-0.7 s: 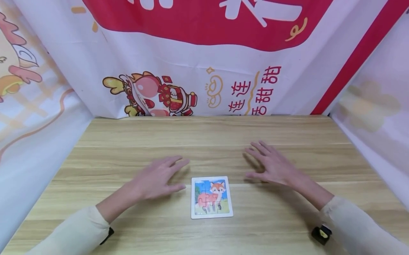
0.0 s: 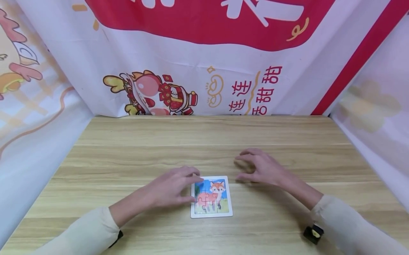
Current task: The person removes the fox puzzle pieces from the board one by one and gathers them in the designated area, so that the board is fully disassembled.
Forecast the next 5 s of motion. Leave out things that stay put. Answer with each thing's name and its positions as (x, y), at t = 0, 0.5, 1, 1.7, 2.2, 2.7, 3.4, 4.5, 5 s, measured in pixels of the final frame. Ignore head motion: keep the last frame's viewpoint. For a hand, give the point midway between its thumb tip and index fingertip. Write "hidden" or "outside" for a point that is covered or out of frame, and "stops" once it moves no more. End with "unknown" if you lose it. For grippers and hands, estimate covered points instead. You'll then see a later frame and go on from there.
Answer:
left hand: (197, 190) (198, 197) (199, 196) (202, 195) (203, 195) (204, 195) (204, 196) (209, 195) (209, 196)
right hand: (233, 167) (227, 174) (224, 179) stops

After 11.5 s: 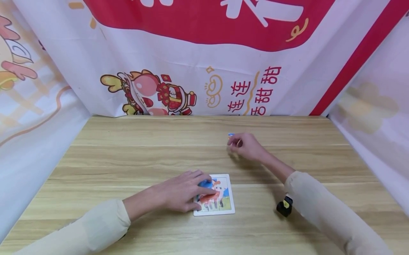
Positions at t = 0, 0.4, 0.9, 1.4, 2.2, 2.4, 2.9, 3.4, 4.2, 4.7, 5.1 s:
right hand: (226, 148) (221, 157) (216, 168) (215, 175) (212, 181) (212, 182) (211, 182) (211, 184) (211, 183) stops

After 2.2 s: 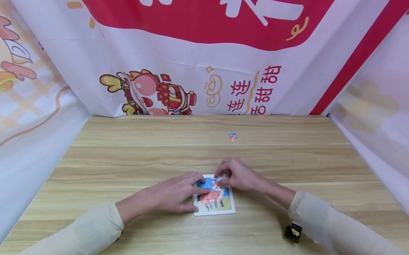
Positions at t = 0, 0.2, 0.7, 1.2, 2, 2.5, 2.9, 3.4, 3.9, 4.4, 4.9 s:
blue sky puzzle piece with orange ear: (211, 182) (211, 182) (211, 182) (211, 182) (210, 182) (210, 182) (211, 182) (213, 180) (215, 177) (218, 171) (219, 165)
right hand: (212, 181) (212, 182) (211, 182) (211, 184) (211, 182) (211, 181) (212, 180) (212, 179) (214, 174) (217, 167) (218, 161)

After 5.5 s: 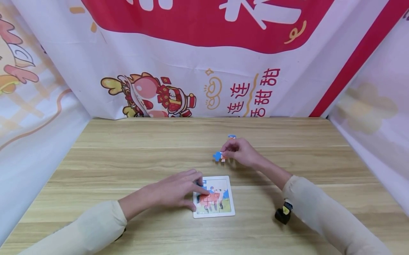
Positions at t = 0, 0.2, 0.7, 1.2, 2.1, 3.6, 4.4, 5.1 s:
blue sky puzzle piece with orange ear: (219, 157) (220, 155) (223, 145) (222, 141) (217, 138) stops
left hand: (202, 201) (202, 202) (202, 202) (203, 202) (203, 201) (203, 202) (202, 193) (196, 186)
right hand: (219, 153) (220, 152) (223, 142) (222, 137) (217, 135) (214, 139) (215, 155) (218, 172)

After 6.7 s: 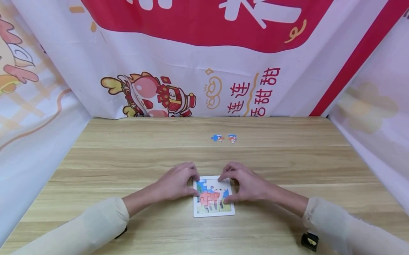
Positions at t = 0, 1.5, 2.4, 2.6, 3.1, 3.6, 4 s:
right hand: (217, 192) (208, 199) stops

